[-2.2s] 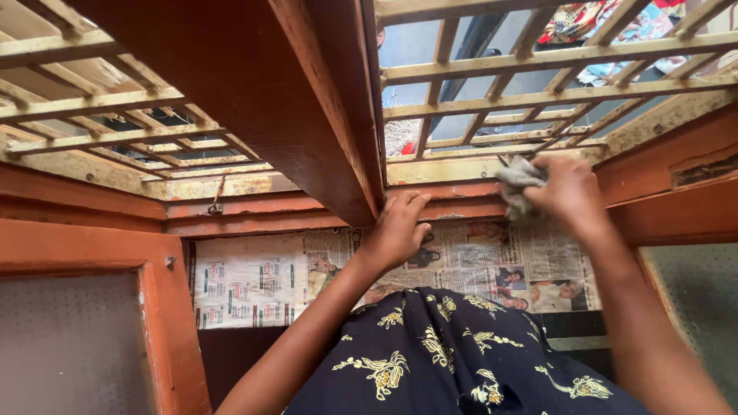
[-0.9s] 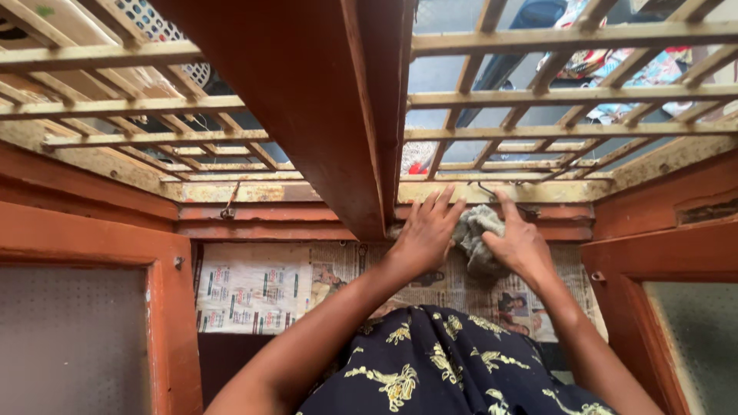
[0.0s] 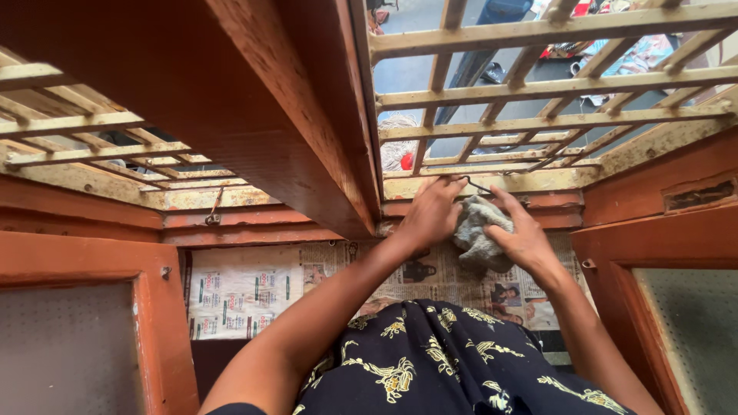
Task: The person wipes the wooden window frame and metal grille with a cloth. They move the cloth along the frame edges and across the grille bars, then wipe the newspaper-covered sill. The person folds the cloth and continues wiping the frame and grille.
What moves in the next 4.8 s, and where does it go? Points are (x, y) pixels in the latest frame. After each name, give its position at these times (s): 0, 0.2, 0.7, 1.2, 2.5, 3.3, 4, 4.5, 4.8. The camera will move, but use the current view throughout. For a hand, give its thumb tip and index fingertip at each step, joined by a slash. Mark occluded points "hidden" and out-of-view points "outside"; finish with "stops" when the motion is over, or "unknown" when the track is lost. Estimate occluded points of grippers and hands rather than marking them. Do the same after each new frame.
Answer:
grey cleaning cloth: (479, 231) (484, 234) (520, 187) (514, 184) (400, 206) (338, 255) (298, 256) (304, 280) (254, 215)
metal window hook latch: (479, 187) (468, 203) (482, 207) (483, 213) stops
left hand: (457, 207)/(464, 181) (451, 228)/(462, 203) (453, 237)/(458, 212) (437, 243)/(437, 217) (375, 279)/(357, 247) (300, 253)/(291, 213) (284, 246)/(289, 208) (280, 226)/(284, 199) (251, 207)/(259, 195)
right hand: (488, 231)/(495, 184) (497, 232)/(497, 196) (518, 197)/(526, 183) (513, 185)/(498, 181) (412, 242)/(389, 220) (355, 248)/(348, 217) (318, 243)/(316, 227) (302, 263)/(309, 253) (275, 254)/(261, 227)

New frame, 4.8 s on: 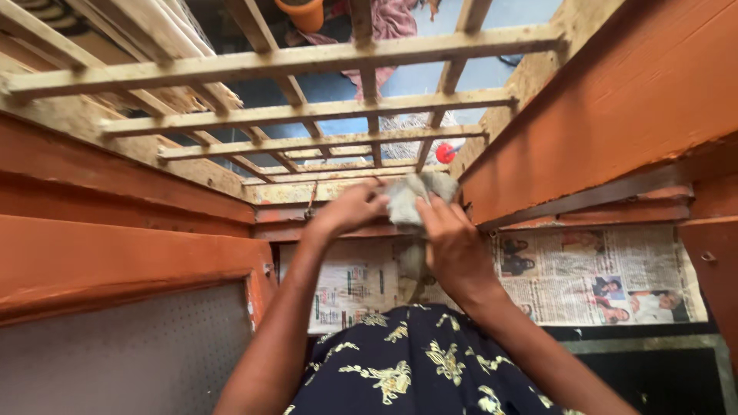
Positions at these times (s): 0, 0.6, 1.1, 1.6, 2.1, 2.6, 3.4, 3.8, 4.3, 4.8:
grey cleaning cloth: (413, 205) (407, 205) (374, 202) (366, 207) (348, 215) (335, 147) (348, 153) (375, 136) (389, 125) (376, 184)
left hand: (387, 200)/(385, 188) (374, 220)/(353, 186) (334, 207)/(311, 202) (335, 222)/(341, 217) (322, 212)/(330, 213) (329, 184)/(310, 172) (312, 161)/(308, 147) (337, 161)/(343, 150) (384, 152)/(384, 127) (303, 142)/(309, 135)
right hand: (436, 242)/(422, 216) (406, 235)/(403, 229) (389, 224)/(380, 195) (391, 212)/(384, 187) (370, 226)/(346, 202) (355, 178)/(340, 149) (367, 187)/(346, 164) (399, 175)/(385, 143) (408, 182)/(402, 161) (415, 226)/(393, 134)

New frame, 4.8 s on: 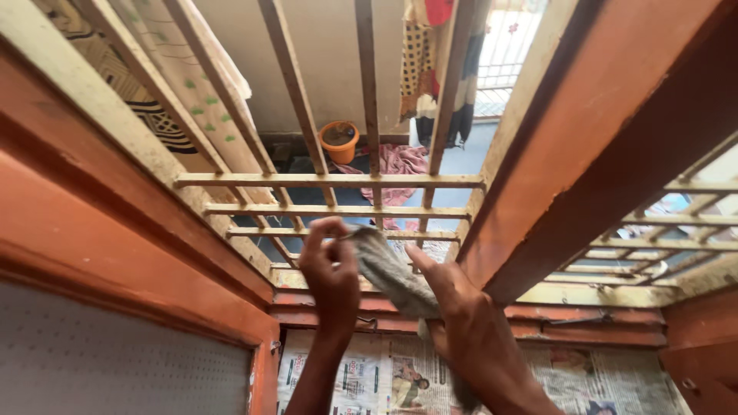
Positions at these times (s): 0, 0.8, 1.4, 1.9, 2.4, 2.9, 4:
grey cleaning cloth: (394, 277) (313, 179) (309, 196) (322, 200) (339, 192) (459, 166) (452, 176)
left hand: (343, 238)/(349, 234) (367, 205)/(341, 156) (372, 188)/(352, 153) (341, 192)/(356, 175) (349, 205)/(363, 194) (483, 210)/(482, 177) (464, 214)/(472, 195)
right hand: (422, 314)/(411, 241) (395, 222)/(373, 214) (423, 217)/(407, 213) (417, 218)/(415, 221) (493, 254)/(465, 215) (474, 260)/(461, 240) (470, 260)/(461, 245)

